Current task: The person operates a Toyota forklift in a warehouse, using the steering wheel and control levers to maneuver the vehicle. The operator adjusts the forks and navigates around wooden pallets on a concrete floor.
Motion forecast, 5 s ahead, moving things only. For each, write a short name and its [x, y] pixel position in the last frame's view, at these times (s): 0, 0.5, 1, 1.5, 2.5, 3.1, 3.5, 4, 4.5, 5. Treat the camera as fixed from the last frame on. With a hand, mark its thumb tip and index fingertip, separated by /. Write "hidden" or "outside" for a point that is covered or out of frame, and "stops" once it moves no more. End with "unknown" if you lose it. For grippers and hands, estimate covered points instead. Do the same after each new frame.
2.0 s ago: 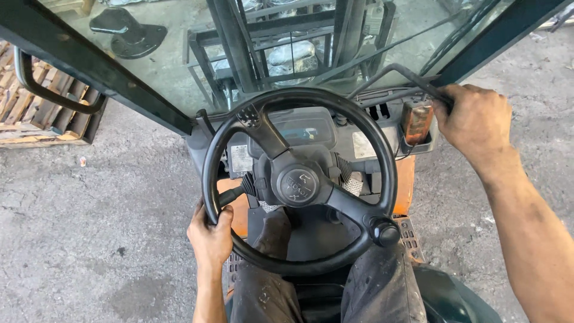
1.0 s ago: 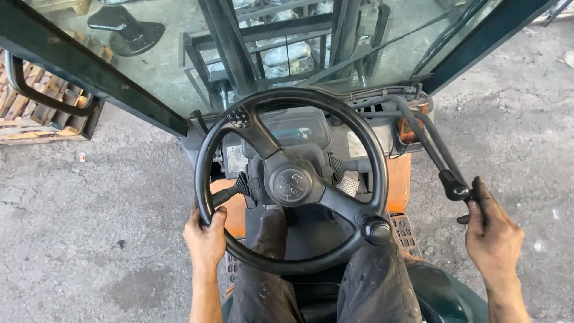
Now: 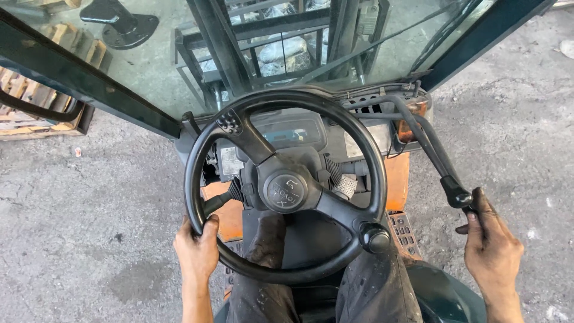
black steering wheel: [285, 188] [286, 170] [287, 167] [288, 166] [287, 157] [290, 156] [292, 158] [290, 163] [290, 158] [292, 156]
bent lift lever with black knob: [423, 142] [423, 142] [423, 142] [423, 142] [406, 121] [402, 63] [404, 61] [398, 59] [400, 62] [404, 80]
bent tilt lever with black button grip: [443, 156] [439, 144] [440, 143] [437, 142] [439, 119] stops
short black direction stalk: [218, 201] [218, 201] [218, 201] [218, 201] [218, 201] [218, 201] [218, 201] [218, 201] [218, 201] [216, 180]
left hand: [211, 218]/[207, 213] [211, 199]/[206, 196] [213, 194]/[211, 188] [215, 192]/[212, 189] [216, 187]/[213, 180] [217, 187]/[215, 181] [219, 189]/[214, 177] [215, 187]/[216, 179] [214, 180]/[211, 178] [216, 181]/[205, 175]
right hand: [472, 215]/[480, 190] [470, 196]/[476, 176] [468, 195]/[475, 172] [469, 198]/[475, 178] [430, 147]/[430, 149] [429, 85]/[435, 82] [428, 85]/[435, 83] [422, 76]/[429, 72] [429, 82]/[432, 78] [424, 105]/[435, 100]

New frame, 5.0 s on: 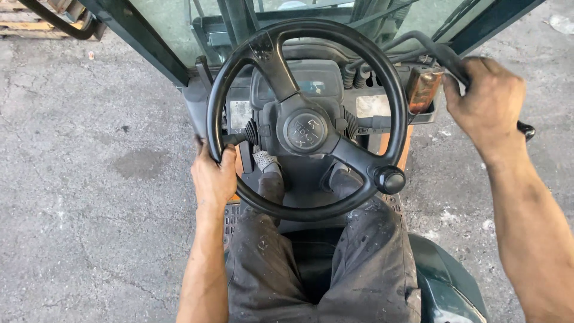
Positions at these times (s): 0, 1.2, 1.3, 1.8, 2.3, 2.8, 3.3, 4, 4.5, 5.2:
black steering wheel: [306, 126] [299, 132] [297, 131] [296, 130] [290, 136] [295, 137] stops
bent lift lever with black knob: [434, 48] [416, 121] [415, 122] [417, 118] [416, 120] [424, 119] [423, 118] [426, 116] [425, 114] [440, 77]
left hand: [229, 145]/[216, 139] [222, 140]/[202, 133] [213, 125]/[197, 117] [368, 55]/[338, 33] [366, 76]/[349, 46] [220, 129]/[204, 125] [216, 140]/[203, 132] [216, 136]/[201, 126] stops
right hand: [447, 80]/[459, 74] [424, 170]/[432, 150] [424, 169]/[432, 149] [426, 166]/[434, 147] [423, 165]/[431, 149] [430, 167]/[438, 150] [429, 166]/[436, 153] [433, 164]/[439, 151] [432, 162]/[439, 148] [456, 114]/[462, 115]

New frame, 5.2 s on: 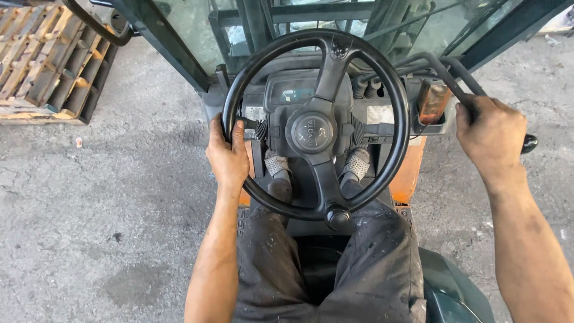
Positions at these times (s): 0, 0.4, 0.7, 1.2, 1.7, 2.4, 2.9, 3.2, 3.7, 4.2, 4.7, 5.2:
black steering wheel: [314, 128] [316, 128] [317, 126] [316, 133] [321, 136] [319, 136] [316, 134] stops
bent lift lever with black knob: [448, 79] [441, 44] [446, 44] [448, 60] [450, 67] [450, 86] [440, 131] [438, 135] [439, 133] [442, 92] [440, 60] [445, 60]
short black direction stalk: [248, 123] [248, 123] [250, 122] [246, 128] [252, 148] stops
left hand: [239, 120]/[225, 112] [241, 120]/[226, 110] [243, 121]/[225, 111] [243, 133]/[230, 122] [248, 133]/[233, 135] [245, 137]/[229, 134] [243, 138]/[230, 139] [243, 139]/[228, 137] [241, 141]/[231, 144] [241, 139]/[231, 144] [239, 141]/[230, 146] [242, 137]/[228, 149]
right hand: [466, 108]/[471, 109] [468, 63]/[473, 59] [468, 65]/[476, 61] [465, 87]/[475, 86] [471, 102]/[484, 103] [457, 119]/[469, 114] [444, 183]/[452, 169] [442, 186]/[451, 170] [443, 184]/[451, 169] [451, 130]/[459, 121] [458, 86]/[465, 78] [458, 92]/[466, 81]

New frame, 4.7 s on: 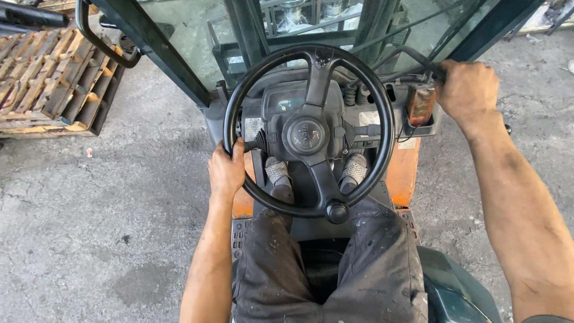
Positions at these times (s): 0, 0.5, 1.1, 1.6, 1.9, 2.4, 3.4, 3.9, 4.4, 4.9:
bent lift lever with black knob: [420, 58] [423, 58] [424, 69] [419, 106] [420, 108] [419, 120] stops
short black direction stalk: [249, 145] [249, 145] [249, 145] [246, 125] stops
left hand: [240, 139]/[232, 145] [243, 136]/[230, 148] [243, 138]/[230, 147] [244, 146]/[226, 131] [245, 141]/[231, 132] [242, 135]/[226, 130] [241, 120]/[214, 115] [242, 99]/[224, 89] [237, 108]/[222, 102] [235, 113]/[221, 108]
right hand: [438, 81]/[443, 74] [438, 86]/[444, 76] [441, 102]/[446, 90] [426, 145]/[433, 134] [425, 155]/[433, 142] [425, 164]/[430, 148] stops

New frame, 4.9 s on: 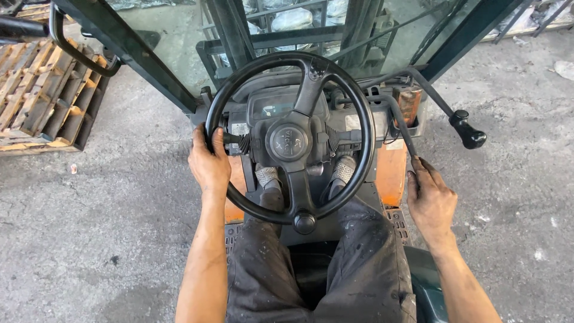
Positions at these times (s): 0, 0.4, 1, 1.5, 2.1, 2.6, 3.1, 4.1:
black steering wheel: [289, 141] [292, 135] [296, 139] [296, 144] [300, 146] [291, 142] [292, 143] [295, 140]
bent lift lever with black knob: [404, 127] [412, 83] [405, 50] [413, 74] [418, 87] [410, 105] [404, 124] [408, 132]
short black direction stalk: [231, 138] [231, 138] [236, 142] [235, 157] [235, 157] [235, 157] [227, 149] [227, 144]
left hand: [219, 129]/[205, 124] [219, 130]/[209, 126] [224, 128]/[211, 134] [223, 138]/[214, 142] [225, 149]/[211, 151] [220, 160]/[219, 164] [222, 160]/[206, 151] [226, 153]/[204, 145]
right hand: [412, 175]/[416, 160] [422, 117]/[428, 111] [429, 72]/[432, 68] [427, 103]/[435, 100] [433, 114]/[441, 111] [423, 137]/[426, 129] [414, 168]/[420, 159] [416, 179]/[421, 169]

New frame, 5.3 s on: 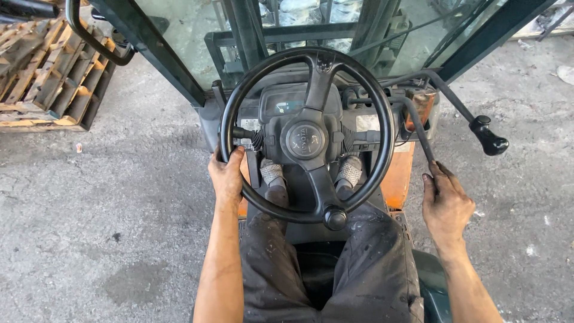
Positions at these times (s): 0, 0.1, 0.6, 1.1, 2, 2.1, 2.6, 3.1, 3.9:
bent lift lever with black knob: [420, 131] [420, 128] [422, 99] [427, 63] [428, 61] [429, 61] [431, 64] [431, 70] [431, 77]
short black direction stalk: [243, 133] [243, 133] [243, 133] [243, 133] [243, 133] [243, 133] [243, 133] [250, 132] [250, 150]
left hand: [241, 147]/[233, 139] [240, 147]/[232, 138] [239, 150]/[230, 140] [240, 149]/[231, 140] [242, 151]/[228, 138] [243, 151]/[228, 139] [246, 152]/[232, 140] [244, 151]/[233, 141] [243, 147]/[230, 161]
right hand: [426, 176]/[432, 163] [426, 176]/[433, 162] [432, 134]/[439, 127] [447, 90]/[453, 88] [451, 84]/[457, 82] [451, 84]/[456, 80] [452, 83]/[457, 81] [451, 97]/[458, 94] [447, 106]/[455, 104]

